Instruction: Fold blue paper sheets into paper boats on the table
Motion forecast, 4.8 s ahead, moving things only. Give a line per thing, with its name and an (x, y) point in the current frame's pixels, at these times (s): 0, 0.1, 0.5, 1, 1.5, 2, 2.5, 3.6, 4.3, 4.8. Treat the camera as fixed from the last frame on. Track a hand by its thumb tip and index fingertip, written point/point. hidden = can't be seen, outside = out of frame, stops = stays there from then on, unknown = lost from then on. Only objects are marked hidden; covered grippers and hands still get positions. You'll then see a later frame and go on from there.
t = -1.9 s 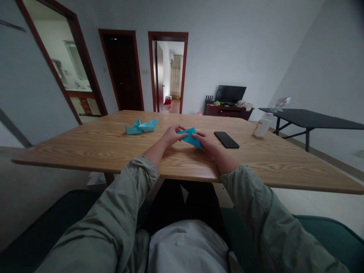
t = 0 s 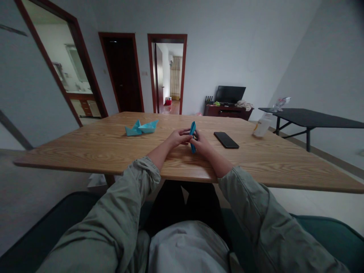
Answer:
bright blue paper boat: (193, 136) (192, 136) (193, 136) (193, 135) (186, 133) (187, 136) (187, 137) (188, 140) (186, 145) (186, 145)
left hand: (193, 137)/(193, 129) (193, 137)/(192, 130) (193, 137)/(192, 130) (193, 136)/(193, 130) (187, 137)/(188, 131) (185, 134)/(187, 127) (185, 136)/(188, 130) (190, 140)/(189, 138) (180, 145)/(182, 141) (178, 142)/(178, 141)

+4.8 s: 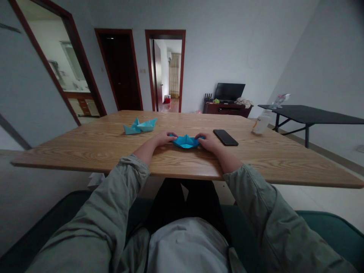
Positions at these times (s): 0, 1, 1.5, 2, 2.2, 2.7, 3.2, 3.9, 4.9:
bright blue paper boat: (186, 142) (186, 142) (184, 139) (188, 132) (194, 127) stops
left hand: (177, 139)/(178, 138) (177, 138)/(178, 138) (179, 129)/(173, 137) (182, 119)/(184, 126) (188, 128)/(184, 120) (192, 134)/(191, 123) (190, 135)/(191, 123) (186, 131)/(188, 126) (186, 130)/(188, 124)
right hand: (199, 140)/(195, 140) (199, 143)/(192, 144) (192, 138)/(190, 131) (189, 140)/(188, 126) (193, 135)/(196, 125) (192, 133)/(196, 123) (191, 134)/(193, 128) (195, 134)/(194, 135) (194, 132)/(195, 131)

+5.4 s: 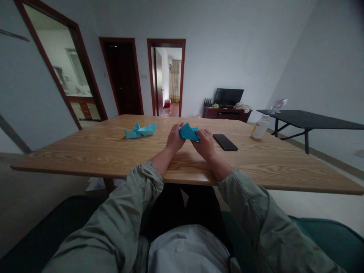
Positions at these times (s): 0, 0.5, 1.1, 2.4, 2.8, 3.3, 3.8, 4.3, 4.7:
left hand: (184, 134)/(184, 124) (181, 134)/(185, 126) (178, 131)/(180, 126) (180, 133)/(181, 128) (179, 133)/(180, 128) (182, 134)/(184, 130) (188, 135)/(186, 132) (189, 139)/(189, 134) (189, 137)/(189, 131)
right hand: (192, 138)/(193, 135) (192, 138)/(193, 131) (188, 140)/(187, 133) (185, 141)/(185, 142) (190, 138)/(187, 135) (192, 139)/(191, 144) (194, 138)/(193, 137) (191, 139)/(195, 129) (193, 138)/(192, 132)

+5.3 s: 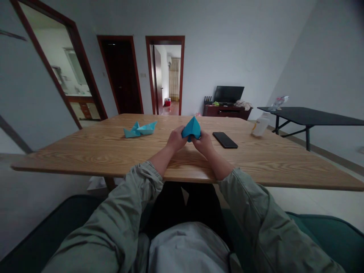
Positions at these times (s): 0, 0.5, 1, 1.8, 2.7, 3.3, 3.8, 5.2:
left hand: (187, 135)/(189, 131) (185, 134)/(187, 128) (190, 136)/(186, 124) (184, 131)/(180, 120) (188, 135)/(192, 126) (187, 135)/(191, 126) (185, 135)/(191, 125) (184, 133)/(188, 118)
right hand: (193, 137)/(193, 138) (194, 137)/(193, 136) (195, 133)/(197, 128) (195, 131)/(195, 127) (192, 135)/(194, 130) (194, 138)/(191, 130) (196, 138)/(193, 126) (193, 134)/(204, 116)

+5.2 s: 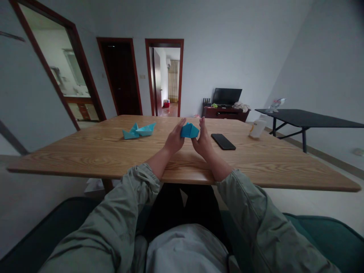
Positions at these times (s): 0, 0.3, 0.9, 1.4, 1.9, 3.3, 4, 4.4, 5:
bright blue paper boat: (190, 131) (189, 126) (190, 127) (182, 129) (183, 127) (188, 127) (187, 125) (195, 130) (190, 133)
left hand: (183, 134)/(186, 120) (184, 132)/(183, 119) (183, 134)/(183, 118) (181, 126)/(181, 124) (185, 130)/(184, 128) (184, 132)/(182, 121) (185, 131)/(186, 123) (194, 139)/(188, 120) (179, 130)/(178, 124)
right hand: (192, 136)/(203, 118) (193, 133)/(200, 119) (193, 134)/(196, 120) (187, 140)/(198, 121) (189, 135)/(191, 126) (192, 133)/(198, 120) (193, 132)/(193, 122) (192, 133)/(195, 126) (189, 137)/(186, 132)

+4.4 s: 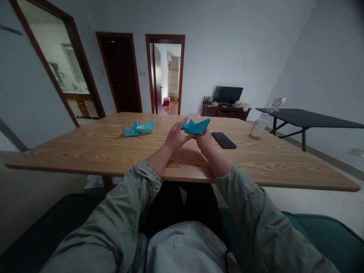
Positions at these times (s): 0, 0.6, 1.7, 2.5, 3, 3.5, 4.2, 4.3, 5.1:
bright blue paper boat: (196, 127) (190, 131) (163, 128) stops
light blue paper boat: (131, 131) (131, 131) (131, 131) (122, 128) (170, 126) (194, 125) (198, 126) (196, 127) (189, 127)
left hand: (194, 137)/(189, 118) (179, 128)/(178, 122) (141, 121)/(141, 119) (120, 129)/(118, 129) (167, 120)/(166, 122) (188, 121)/(187, 115) (189, 128)/(187, 124) (191, 131)/(190, 128) (188, 128)/(185, 126)
right hand: (192, 131)/(195, 124) (189, 135)/(186, 130) (188, 146)/(185, 143) (187, 146)/(184, 145) (182, 140)/(187, 121) (194, 132)/(200, 120) (198, 126)/(192, 123) (195, 127)/(190, 125) (194, 128)/(193, 130)

